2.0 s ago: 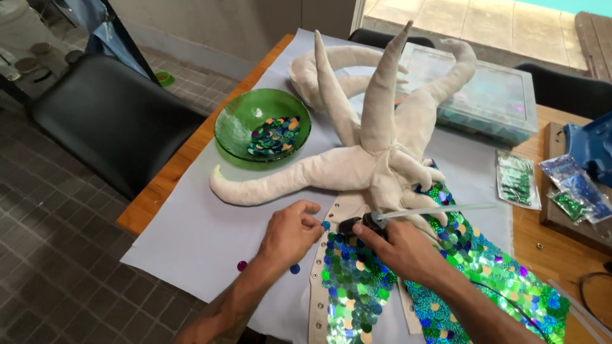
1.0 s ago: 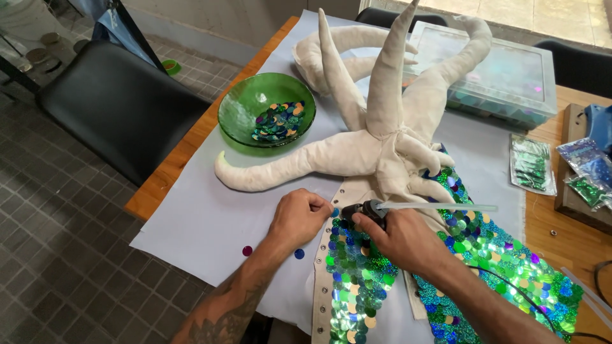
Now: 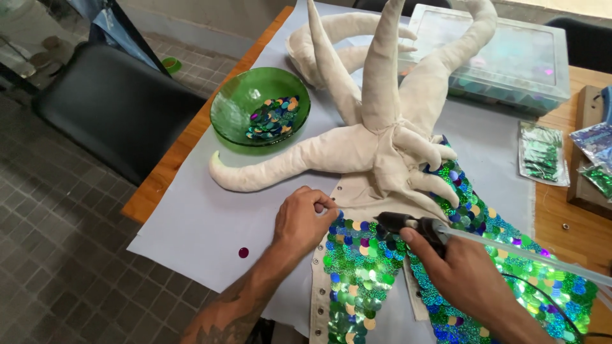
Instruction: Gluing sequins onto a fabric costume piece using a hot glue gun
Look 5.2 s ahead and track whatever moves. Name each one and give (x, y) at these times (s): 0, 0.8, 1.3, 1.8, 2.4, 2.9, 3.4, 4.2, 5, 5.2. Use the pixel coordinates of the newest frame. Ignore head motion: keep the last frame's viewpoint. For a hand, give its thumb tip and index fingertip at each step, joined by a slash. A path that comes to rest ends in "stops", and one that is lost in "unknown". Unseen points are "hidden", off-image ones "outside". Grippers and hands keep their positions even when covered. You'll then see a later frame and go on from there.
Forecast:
black hot glue gun: (417, 229) (466, 244) (473, 240) (461, 242) (396, 222) (379, 212) (377, 209) (390, 215) (408, 229) (407, 228)
dark blue round sequin: (296, 255) (296, 255) (296, 255) (289, 260) (280, 268) (308, 245) (332, 227) (344, 216) stops
left hand: (334, 210)/(334, 210) (301, 225)/(339, 209) (291, 260)/(294, 233) (292, 266)/(298, 256) (307, 267)/(304, 261) (326, 216)/(336, 203) (327, 216)/(324, 199) (343, 208)/(344, 198) (349, 202)/(350, 196) (346, 198)/(351, 195)
right hand: (405, 233)/(437, 269) (471, 247)/(462, 242) (476, 241)/(473, 241) (461, 243)/(457, 246) (386, 226)/(410, 253) (369, 220)/(393, 242) (366, 215)/(394, 238) (378, 217)/(409, 243) (395, 232)/(427, 262) (397, 232)/(427, 264)

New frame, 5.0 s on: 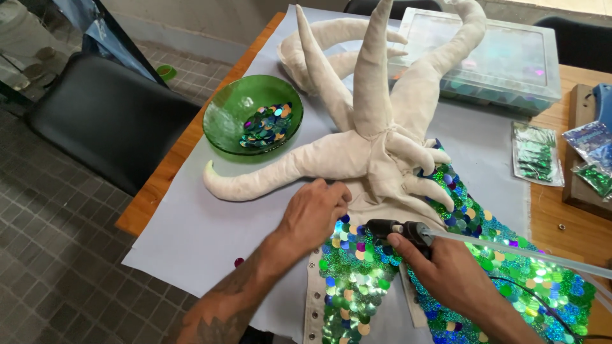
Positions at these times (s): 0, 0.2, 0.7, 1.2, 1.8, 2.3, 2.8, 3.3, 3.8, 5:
black hot glue gun: (404, 234) (403, 233) (406, 234) (463, 256) (457, 272) (463, 267) (464, 267) (431, 253) (381, 217) (384, 219)
gold round sequin: (295, 203) (295, 203) (295, 203) (295, 203) (295, 203) (295, 203) (295, 203) hidden hidden (341, 219)
left hand: (345, 207)/(345, 202) (341, 204)/(346, 200) (336, 207)/(341, 207) (315, 231)/(345, 218) (318, 244)/(344, 216) (309, 244)/(332, 203) (278, 217)/(294, 197) (280, 226)/(290, 209) (331, 239)/(331, 228) (339, 227)/(337, 223)
right hand: (391, 238)/(423, 268) (393, 237)/(424, 269) (394, 241)/(428, 272) (455, 258)/(449, 263) (453, 272)/(449, 269) (456, 269)/(449, 263) (451, 269)/(446, 275) (421, 257)/(425, 260) (370, 220)/(389, 232) (369, 224)/(402, 243)

